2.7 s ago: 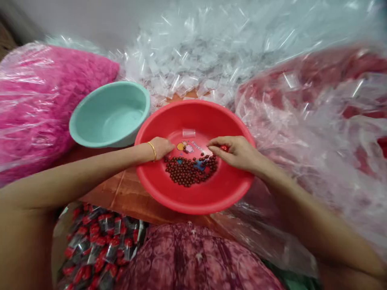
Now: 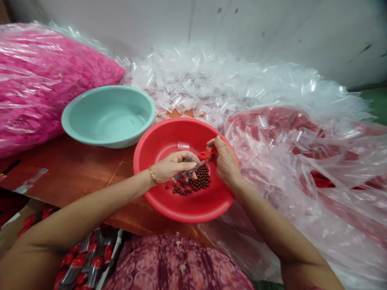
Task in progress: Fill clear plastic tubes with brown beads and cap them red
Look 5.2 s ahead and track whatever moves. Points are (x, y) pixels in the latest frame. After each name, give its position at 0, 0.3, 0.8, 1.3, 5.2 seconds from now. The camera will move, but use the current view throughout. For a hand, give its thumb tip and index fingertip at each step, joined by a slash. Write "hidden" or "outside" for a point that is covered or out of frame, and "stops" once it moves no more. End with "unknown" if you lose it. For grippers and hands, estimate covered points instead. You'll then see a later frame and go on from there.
clear plastic tube: (190, 167) (189, 162) (189, 158) (190, 162) hidden
red cap: (205, 155) (201, 158) (197, 153) (194, 157) hidden
left hand: (199, 166)/(198, 164) (197, 160)/(195, 159) (198, 166)/(196, 159) (195, 170)/(195, 165) (203, 180)/(207, 178)
right hand: (215, 137)/(206, 148) (202, 162)/(201, 156) (202, 154)/(203, 165) (199, 162)/(189, 156) unknown

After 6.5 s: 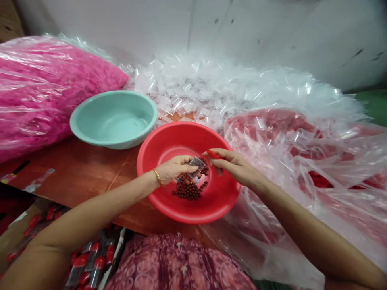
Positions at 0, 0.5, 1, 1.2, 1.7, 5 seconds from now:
clear plastic tube: (197, 164) (196, 162) (195, 161) (196, 163) (196, 166) (215, 202)
red cap: (212, 154) (214, 157) (211, 151) (211, 153) (213, 154) (222, 202)
left hand: (203, 170)/(200, 168) (201, 165)/(199, 163) (200, 167)/(199, 164) (199, 173)/(200, 165) (194, 165)/(203, 163) (220, 212)/(214, 194)
right hand: (210, 161)/(205, 157) (202, 162)/(207, 159) (201, 158)/(198, 158) (201, 160)/(198, 160) (204, 162)/(205, 162) (213, 182)/(198, 178)

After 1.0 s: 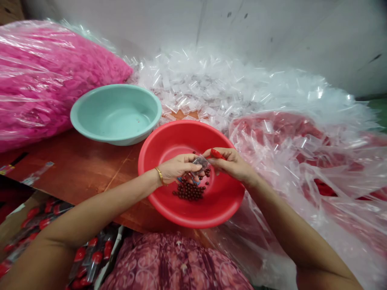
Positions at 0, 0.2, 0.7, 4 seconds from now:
clear plastic tube: (200, 164) (200, 166) (200, 169) (218, 206)
red cap: (217, 154) (217, 156) (220, 157) (226, 209)
left hand: (205, 169)/(203, 166) (204, 176)/(204, 167) (199, 167)/(208, 166) (224, 218)/(217, 198)
right hand: (206, 161)/(203, 160) (206, 163)/(203, 162) (210, 165)/(211, 165) (219, 187)/(202, 181)

